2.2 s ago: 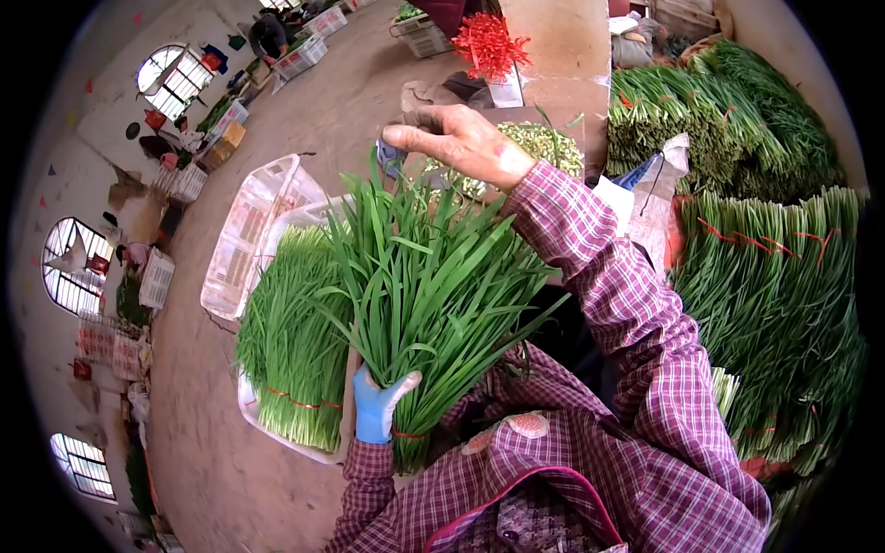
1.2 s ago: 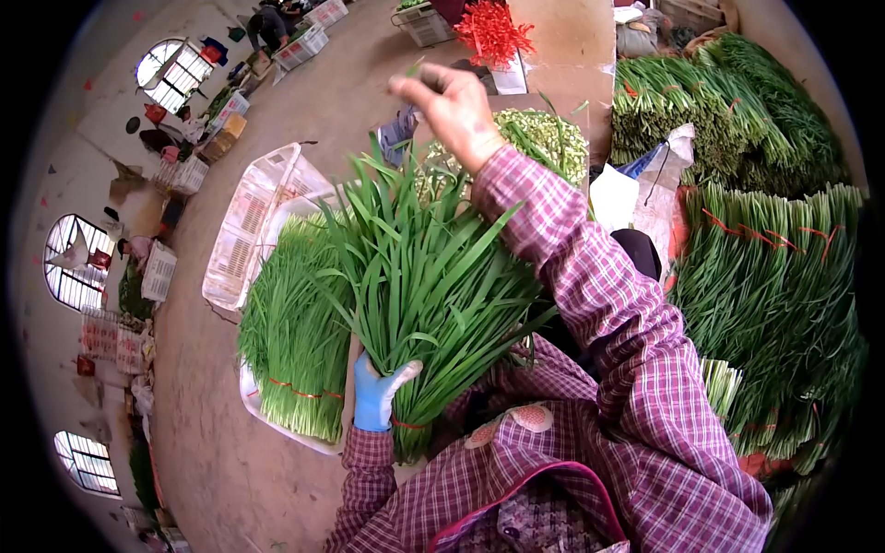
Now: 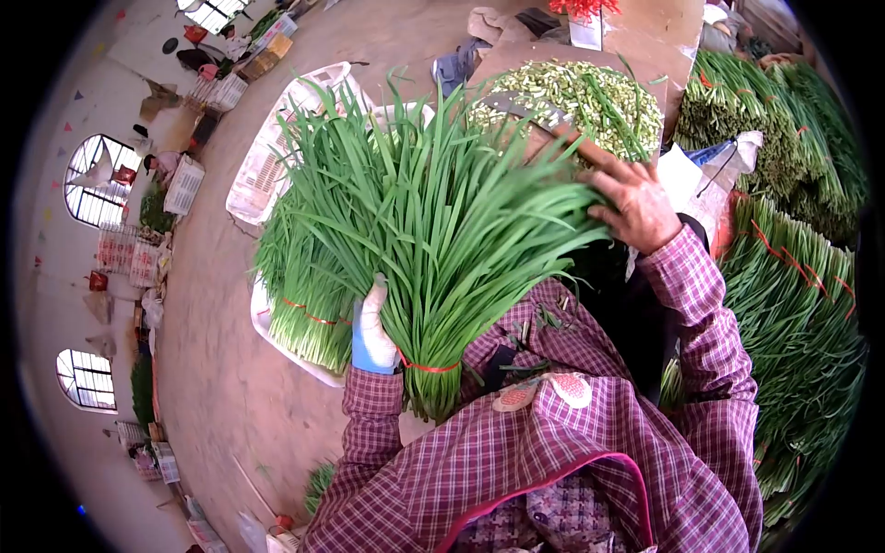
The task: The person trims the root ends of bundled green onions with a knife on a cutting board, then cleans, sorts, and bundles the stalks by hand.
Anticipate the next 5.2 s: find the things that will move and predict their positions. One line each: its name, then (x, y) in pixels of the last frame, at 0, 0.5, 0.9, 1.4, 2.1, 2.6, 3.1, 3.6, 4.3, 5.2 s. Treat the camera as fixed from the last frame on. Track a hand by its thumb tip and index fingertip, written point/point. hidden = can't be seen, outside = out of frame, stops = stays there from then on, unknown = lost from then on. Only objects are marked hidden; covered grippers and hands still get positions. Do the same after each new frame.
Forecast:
green onion bundle with red tie: (431, 256) (415, 263) (419, 266) (401, 238) (401, 241) (407, 236) (409, 236) (415, 223) (434, 205) (495, 234)
left hand: (375, 280)/(390, 260) (379, 279)/(387, 260) (376, 280)/(389, 262) (361, 250)/(377, 236) (371, 251)/(373, 234) (372, 251)/(376, 238) (355, 245)/(377, 231) (355, 175)/(398, 161) (292, 260)/(297, 154) (457, 218)/(449, 166)
right hand: (591, 209)/(582, 174) (458, 281)/(442, 242) (484, 244)/(479, 213) (482, 248)/(453, 238) (431, 301)/(419, 280) (425, 327)/(414, 316) (447, 347)/(441, 334) (453, 287)/(387, 287) (410, 162)/(406, 95) (430, 131)/(458, 114)

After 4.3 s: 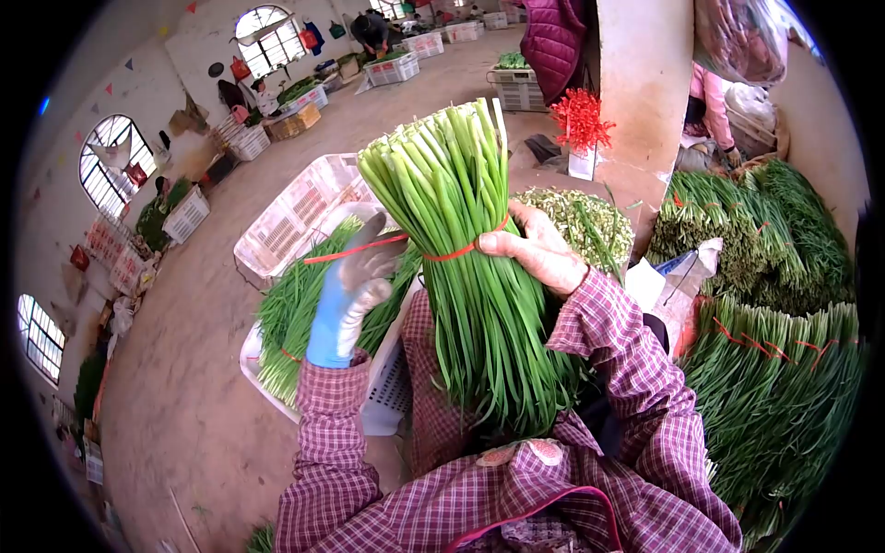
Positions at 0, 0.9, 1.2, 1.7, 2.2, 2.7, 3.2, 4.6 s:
green onion bundle with red tie: (477, 276) (502, 311) (511, 320) (509, 325) (511, 330) (511, 324) (508, 327) (485, 177)
left hand: (382, 288)/(372, 221) (481, 294)/(475, 259) (477, 308)/(488, 298) (479, 311)/(483, 292) (480, 319)/(481, 294) (481, 313)/(483, 286) (476, 323)/(477, 296) (478, 202)/(374, 134)
right hand: (475, 244)/(467, 203) (483, 229)/(499, 222) (552, 66)/(559, 69) (500, 187)/(510, 170) (500, 197)/(510, 180) (517, 246)/(520, 221) (608, 41)/(624, 40) (466, 226)/(520, 137)

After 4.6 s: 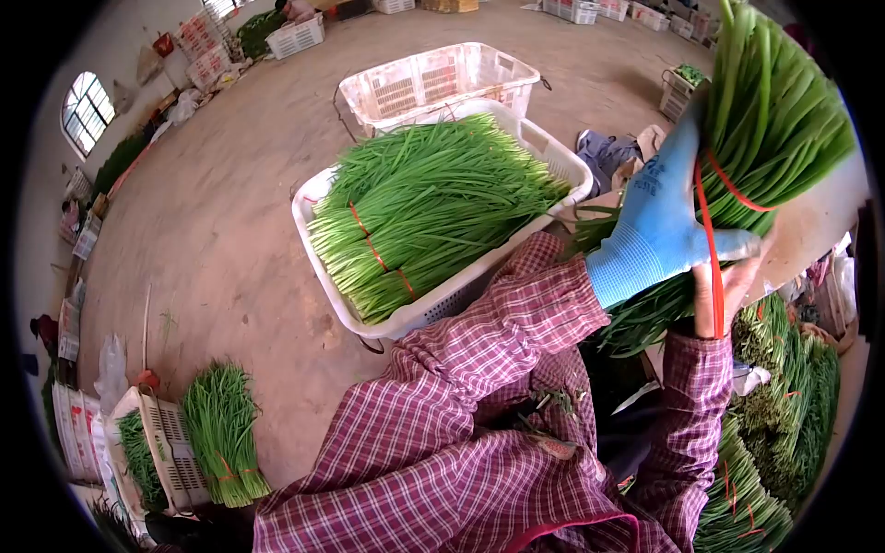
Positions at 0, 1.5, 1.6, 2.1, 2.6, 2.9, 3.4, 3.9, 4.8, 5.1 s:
green onion bundle with red tie: (719, 207) (407, 161) (416, 150) (426, 153) (455, 148) hidden hidden hidden hidden hidden
left hand: (744, 250)/(695, 96) (352, 189)/(348, 187) (342, 163)/(337, 158) (361, 180)/(357, 172) (449, 158)/(432, 136) (463, 147)/(450, 132) (534, 170)/(529, 145) (605, 163)/(598, 139) (678, 185)/(678, 157) (683, 188)/(687, 159)
right hand: (687, 240)/(762, 201) (382, 199)/(349, 182) (380, 200)/(350, 181) (455, 175)/(455, 148) (557, 226)/(569, 183) (725, 418)/(736, 412) (690, 506)/(692, 509) (719, 493)/(728, 505) unknown

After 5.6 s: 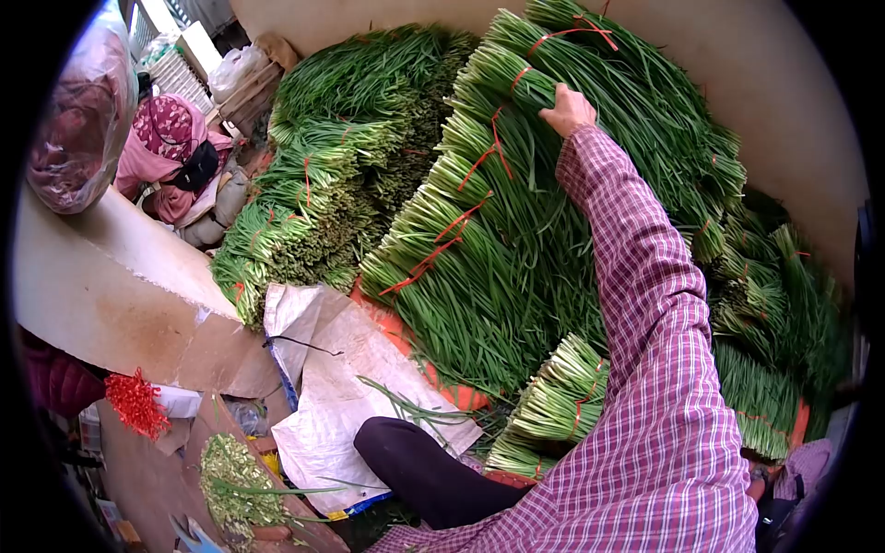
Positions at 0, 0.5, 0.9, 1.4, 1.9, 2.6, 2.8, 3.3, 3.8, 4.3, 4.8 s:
green onion bundle with red tie: (581, 118) (583, 140) (570, 131) (512, 223) hidden outside outside outside outside stops
knife with wooden handle: (257, 532) (257, 532) (257, 532) hidden hidden (242, 531) (231, 539) outside outside outside outside
left hand: (192, 521)/(171, 516) (199, 499)/(176, 491) (213, 501)/(192, 489) (286, 501)/(245, 470) unknown
right hand: (541, 114)/(558, 93) (532, 152)/(537, 95) (505, 118)/(521, 64) (471, 238)/(472, 161) unknown

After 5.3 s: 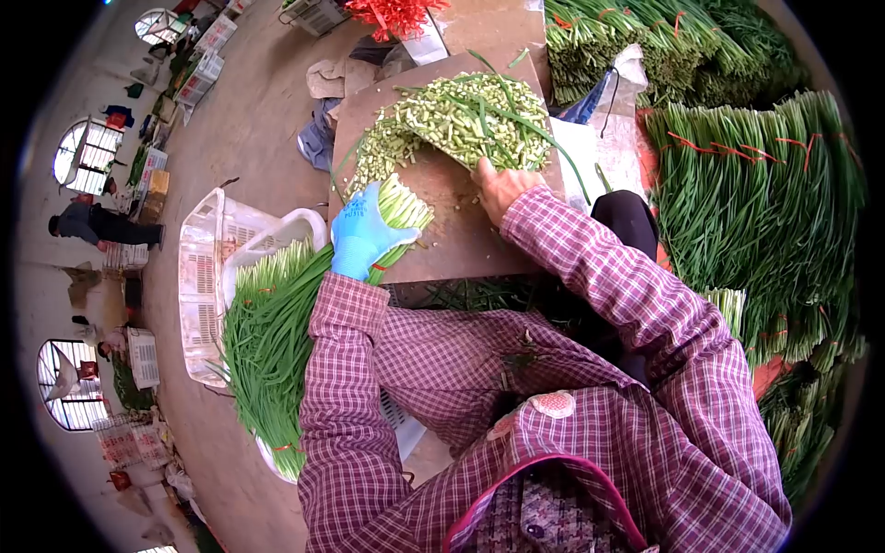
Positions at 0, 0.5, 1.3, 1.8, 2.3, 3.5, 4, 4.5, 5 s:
green onion bundle with red tie: (329, 274) (304, 319) (265, 320) (306, 378) (367, 378) (372, 365) (371, 363) (372, 361) (379, 356)
knife with wooden handle: (463, 159) (460, 182) stops
left hand: (413, 235)/(374, 186) (404, 299)/(385, 275) (305, 344)/(311, 306) (322, 444)/(310, 416) (384, 440)/(370, 414) (401, 432)/(384, 416) (400, 432)/(381, 413) (402, 433)/(381, 412) (398, 431)/(368, 407)
right hand: (489, 185)/(489, 179) (422, 263)/(366, 203) (361, 362)/(322, 268) (326, 343)/(335, 321) (383, 334)/(385, 306) (382, 324)/(386, 299) (379, 335)/(371, 305) (385, 344)/(376, 318) (408, 233)/(404, 234)

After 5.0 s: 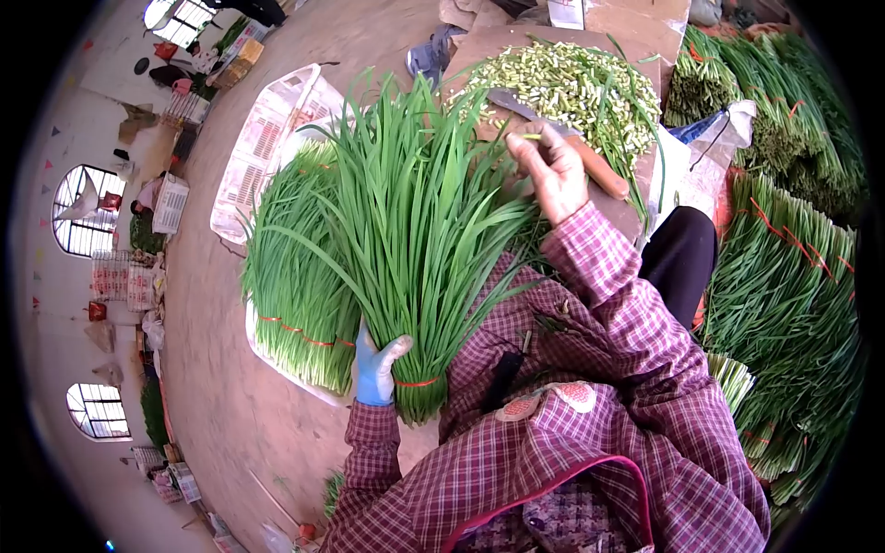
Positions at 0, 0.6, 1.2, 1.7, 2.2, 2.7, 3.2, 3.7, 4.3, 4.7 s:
green onion bundle with red tie: (418, 256) (412, 286) (417, 272) (414, 278) (417, 274) (419, 272) (414, 277) (415, 277) (424, 271) (428, 272)
left hand: (402, 336)/(382, 304) (374, 338)/(371, 316) (382, 341)/(375, 317) (372, 339)/(376, 316) (376, 338)/(371, 315) (378, 335)/(375, 315) (378, 331)/(374, 313) (385, 328)/(378, 306) (388, 332)/(383, 309) (380, 335)/(375, 311)
right hand: (513, 137)/(507, 139) (470, 299)/(471, 270) (404, 282)/(398, 267) (457, 293)/(460, 274) (452, 277)/(449, 260) (440, 277)/(431, 251) (439, 284)/(430, 276) (474, 332)/(473, 320) (445, 265)/(463, 245) (450, 237)/(437, 211)

